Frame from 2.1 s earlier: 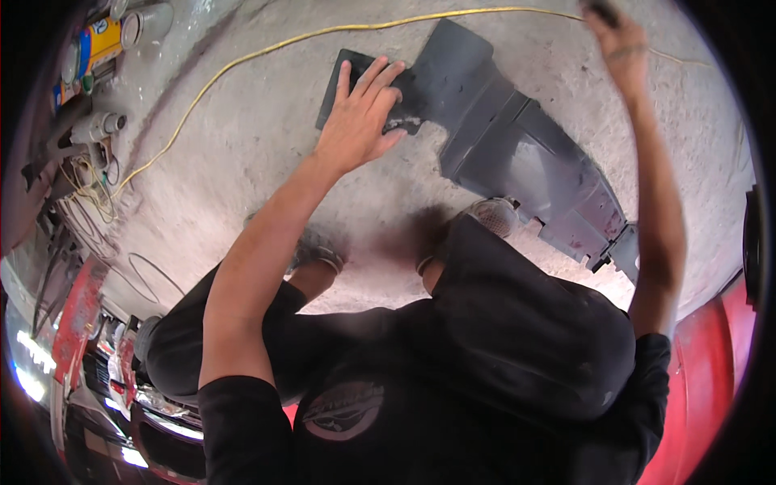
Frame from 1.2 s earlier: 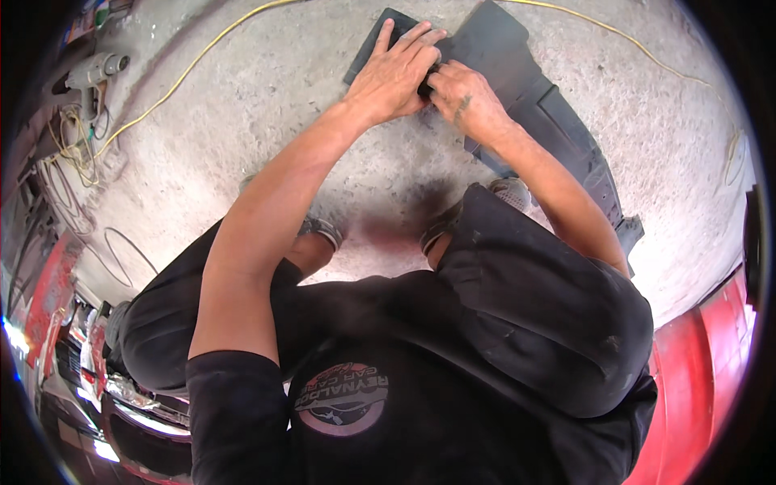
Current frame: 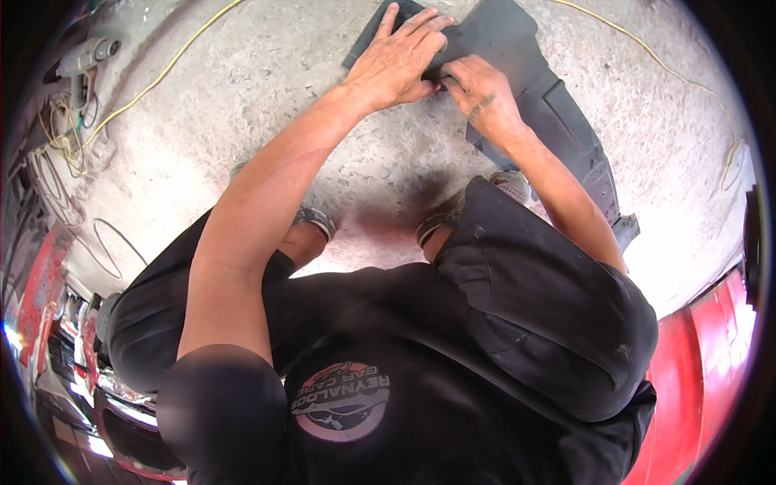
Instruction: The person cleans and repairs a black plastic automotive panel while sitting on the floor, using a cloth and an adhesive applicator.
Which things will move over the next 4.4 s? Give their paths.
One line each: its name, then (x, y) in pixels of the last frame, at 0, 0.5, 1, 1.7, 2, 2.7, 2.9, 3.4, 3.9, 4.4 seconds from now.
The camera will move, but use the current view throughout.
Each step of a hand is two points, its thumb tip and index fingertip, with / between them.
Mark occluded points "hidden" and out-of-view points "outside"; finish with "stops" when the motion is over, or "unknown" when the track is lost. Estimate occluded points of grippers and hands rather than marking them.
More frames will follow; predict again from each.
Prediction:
right hand: (452, 82)/(448, 74) (469, 83)/(466, 72) (465, 86)/(457, 72) (468, 86)/(462, 74) (473, 81)/(470, 70) (464, 83)/(460, 74) (458, 83)/(456, 75) (616, 28)/(618, 22) (636, 0)/outside (638, 11)/(639, 1)

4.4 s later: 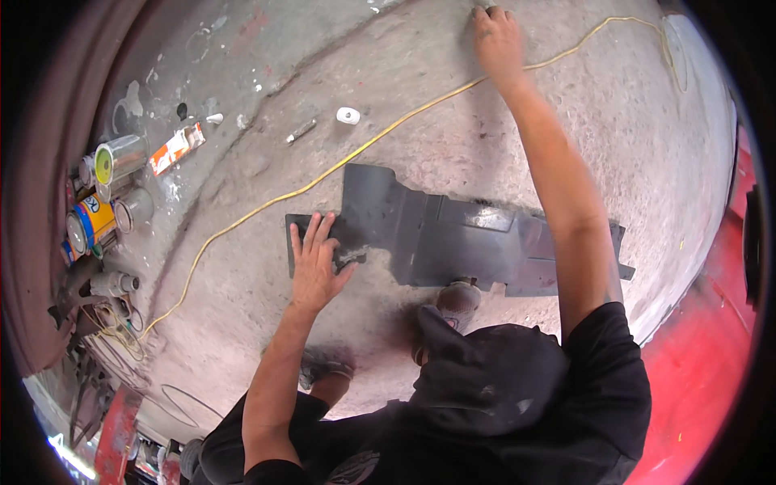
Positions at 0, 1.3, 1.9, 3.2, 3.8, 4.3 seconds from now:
left hand: (351, 265)/(338, 247) (356, 254)/(342, 236) stops
right hand: (482, 28)/(477, 12) (367, 249)/(365, 241) (365, 251)/(361, 246) (387, 257)/(360, 251) (391, 254)/(364, 243) (396, 253)/(368, 238)

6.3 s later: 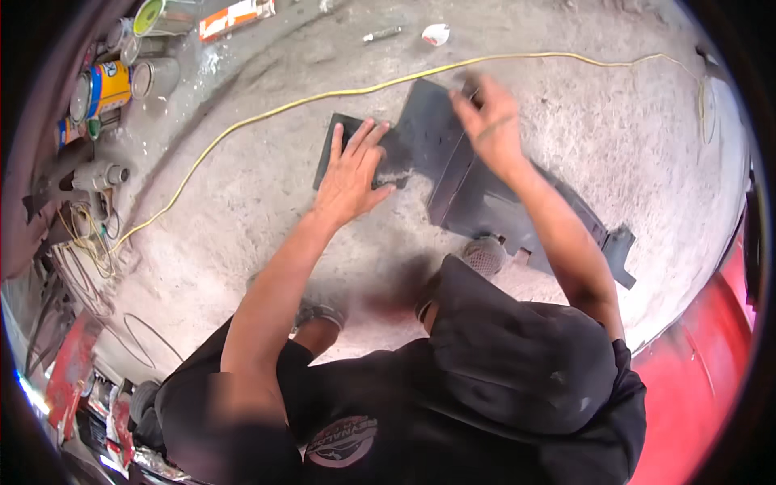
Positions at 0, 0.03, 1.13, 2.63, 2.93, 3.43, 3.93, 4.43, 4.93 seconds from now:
small white adhesive bottle: (435, 35) (435, 35) (393, 182) (387, 185) (387, 185) (392, 183) (401, 181) (408, 183) (412, 181)
right hand: (445, 106)/(447, 78) (443, 90)/(448, 62) (424, 184)/(407, 167) (417, 186)/(405, 174) (417, 187)/(406, 175) (422, 186)/(410, 172) (428, 188)/(416, 171) (432, 195)/(420, 172) (433, 195)/(422, 171)

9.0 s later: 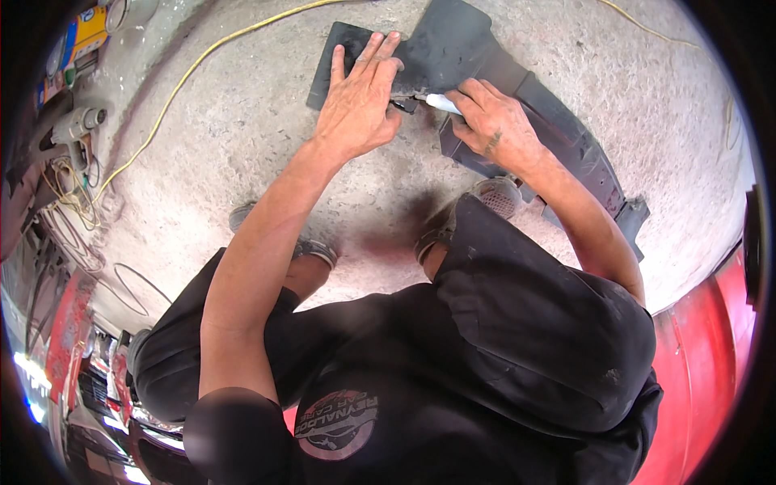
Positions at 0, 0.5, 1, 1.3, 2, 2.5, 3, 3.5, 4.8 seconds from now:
small white adhesive bottle: (443, 103) (439, 103) (426, 105) (433, 104) (502, 52) (516, 35) outside hidden hidden
right hand: (460, 124)/(452, 95) (458, 125)/(450, 96) (445, 122)/(438, 99) (453, 128)/(441, 96) (506, 69)/(509, 50) (517, 62)/(520, 41) outside outside (442, 137)/(417, 104)

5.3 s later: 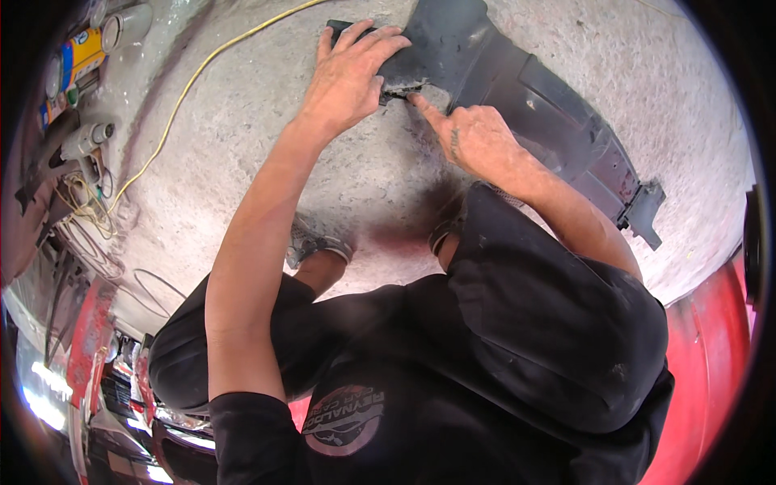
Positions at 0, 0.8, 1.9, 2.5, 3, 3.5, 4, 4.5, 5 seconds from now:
left hand: (373, 74)/(403, 42) (365, 86)/(407, 48) (364, 79)/(402, 42) (392, 63)/(383, 32) (314, 37)/(335, 30) (343, 9)/(339, 27) (308, 18)/(283, 53) (285, 60)/(265, 77) (247, 33)/(275, 35)
right hand: (451, 132)/(423, 94) (448, 132)/(416, 92) (448, 131)/(418, 86) (445, 133)/(418, 90) (448, 135)/(417, 89) (443, 146)/(419, 95) (445, 146)/(418, 93) stops

